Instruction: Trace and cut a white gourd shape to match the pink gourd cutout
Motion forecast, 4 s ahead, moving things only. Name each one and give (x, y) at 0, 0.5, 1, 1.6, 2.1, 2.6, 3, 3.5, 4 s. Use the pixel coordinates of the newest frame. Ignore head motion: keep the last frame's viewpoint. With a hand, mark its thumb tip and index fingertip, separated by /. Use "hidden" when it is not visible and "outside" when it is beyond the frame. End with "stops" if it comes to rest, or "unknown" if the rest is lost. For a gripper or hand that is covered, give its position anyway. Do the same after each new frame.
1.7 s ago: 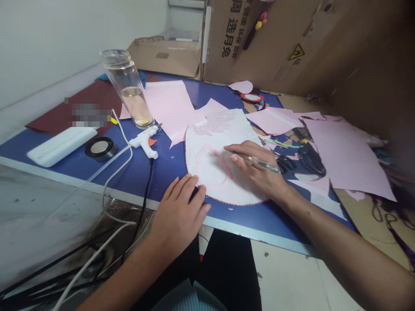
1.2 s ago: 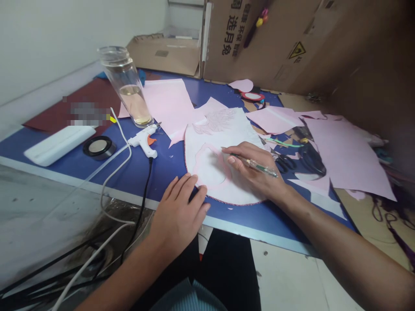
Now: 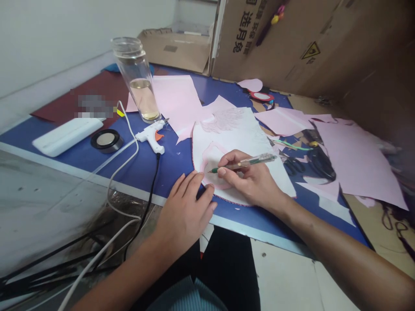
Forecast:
clear pen with green grip: (243, 164) (234, 166) (233, 166) (234, 168) (234, 168) (234, 169) (234, 170) (236, 171) (236, 172)
right hand: (218, 170)/(220, 172) (214, 172)/(215, 176) (213, 173)/(214, 176) (213, 175)/(214, 177) (214, 174)/(214, 177) (213, 176)/(214, 178) (214, 176)/(215, 179) (216, 178)/(218, 181) (214, 179)/(216, 182)

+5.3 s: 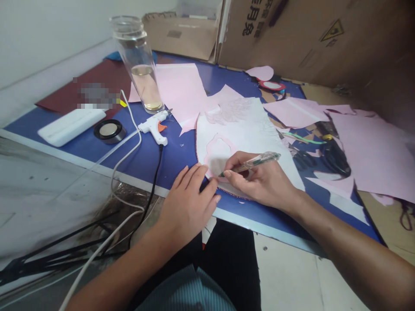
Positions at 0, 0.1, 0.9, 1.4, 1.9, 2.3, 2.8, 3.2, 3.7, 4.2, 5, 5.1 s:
clear pen with green grip: (248, 165) (250, 165) (250, 165) (251, 165) (259, 161) (263, 194) (251, 203) (257, 199) (263, 168) (255, 168) stops
right hand: (225, 173)/(226, 176) (225, 173)/(227, 176) (227, 174)/(228, 177) (229, 174)/(230, 176) (233, 171)/(235, 174) (247, 190)/(230, 182) (242, 196)/(225, 190) (244, 196)/(227, 180) (233, 171)/(235, 174) (229, 171)/(231, 176) stops

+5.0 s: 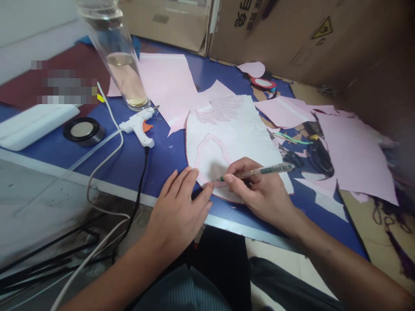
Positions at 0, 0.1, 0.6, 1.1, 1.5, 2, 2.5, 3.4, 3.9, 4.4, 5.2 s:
clear pen with green grip: (252, 173) (249, 174) (249, 173) (256, 171) (258, 171) (268, 166) (242, 153) (227, 136) (221, 140) stops
right hand: (224, 176)/(227, 180) (221, 177)/(224, 181) (222, 177)/(225, 181) (227, 176)/(231, 181) (228, 175)/(231, 180) (235, 170)/(238, 176) (214, 159)/(217, 163) (204, 150)/(210, 157) (202, 150)/(207, 156) (201, 151)/(206, 158) (200, 152)/(207, 160)

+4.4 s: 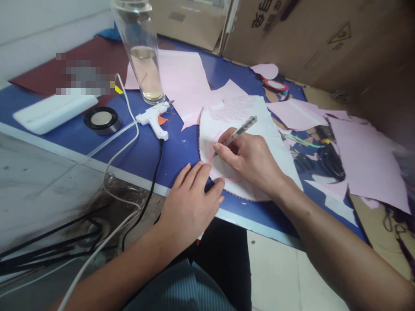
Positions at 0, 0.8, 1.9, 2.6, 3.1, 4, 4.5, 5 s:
clear pen with green grip: (235, 136) (235, 138) (234, 140) (236, 140) (236, 142) stops
right hand: (216, 145)/(220, 153) (216, 146)/(220, 154) (214, 148)/(218, 156) (214, 149)/(218, 157) (215, 150)/(218, 157) stops

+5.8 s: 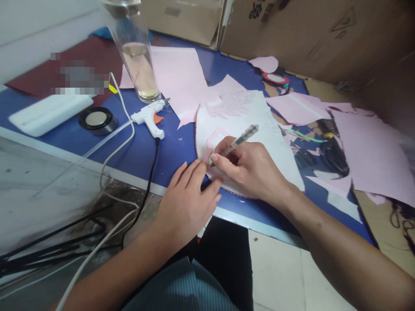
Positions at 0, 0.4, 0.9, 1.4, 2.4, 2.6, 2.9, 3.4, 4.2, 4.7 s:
clear pen with green grip: (233, 146) (235, 149) (234, 147) (262, 124) (275, 146) (263, 157) (289, 160) (285, 144) (265, 184) (261, 185)
right hand: (211, 155)/(221, 166) (214, 158)/(223, 169) (213, 157)/(221, 167) (228, 134)/(232, 142) (260, 144)/(250, 143) (253, 159)/(249, 156) (258, 154)/(247, 147) (251, 151)/(247, 163) (252, 175)/(245, 171) (250, 175)/(243, 174)

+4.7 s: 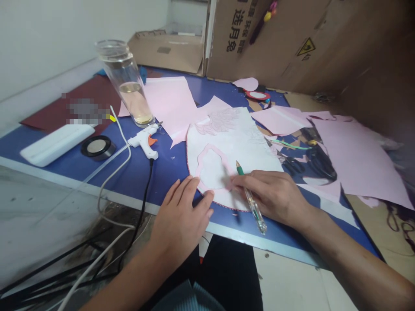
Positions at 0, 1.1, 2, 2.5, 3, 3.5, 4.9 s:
clear pen with green grip: (250, 198) (250, 197) (250, 196) (280, 180) (226, 140) (218, 145) (216, 145)
left hand: (206, 206)/(211, 193) (181, 182)/(197, 180) (185, 183)/(200, 181) (183, 184)/(199, 184) (185, 184)/(200, 183) stops
right hand: (239, 189)/(234, 188) (240, 188)/(232, 187) (240, 187)/(232, 188) (249, 172)/(238, 164) (207, 148)/(212, 155) (202, 154)/(207, 159) (202, 155)/(208, 161)

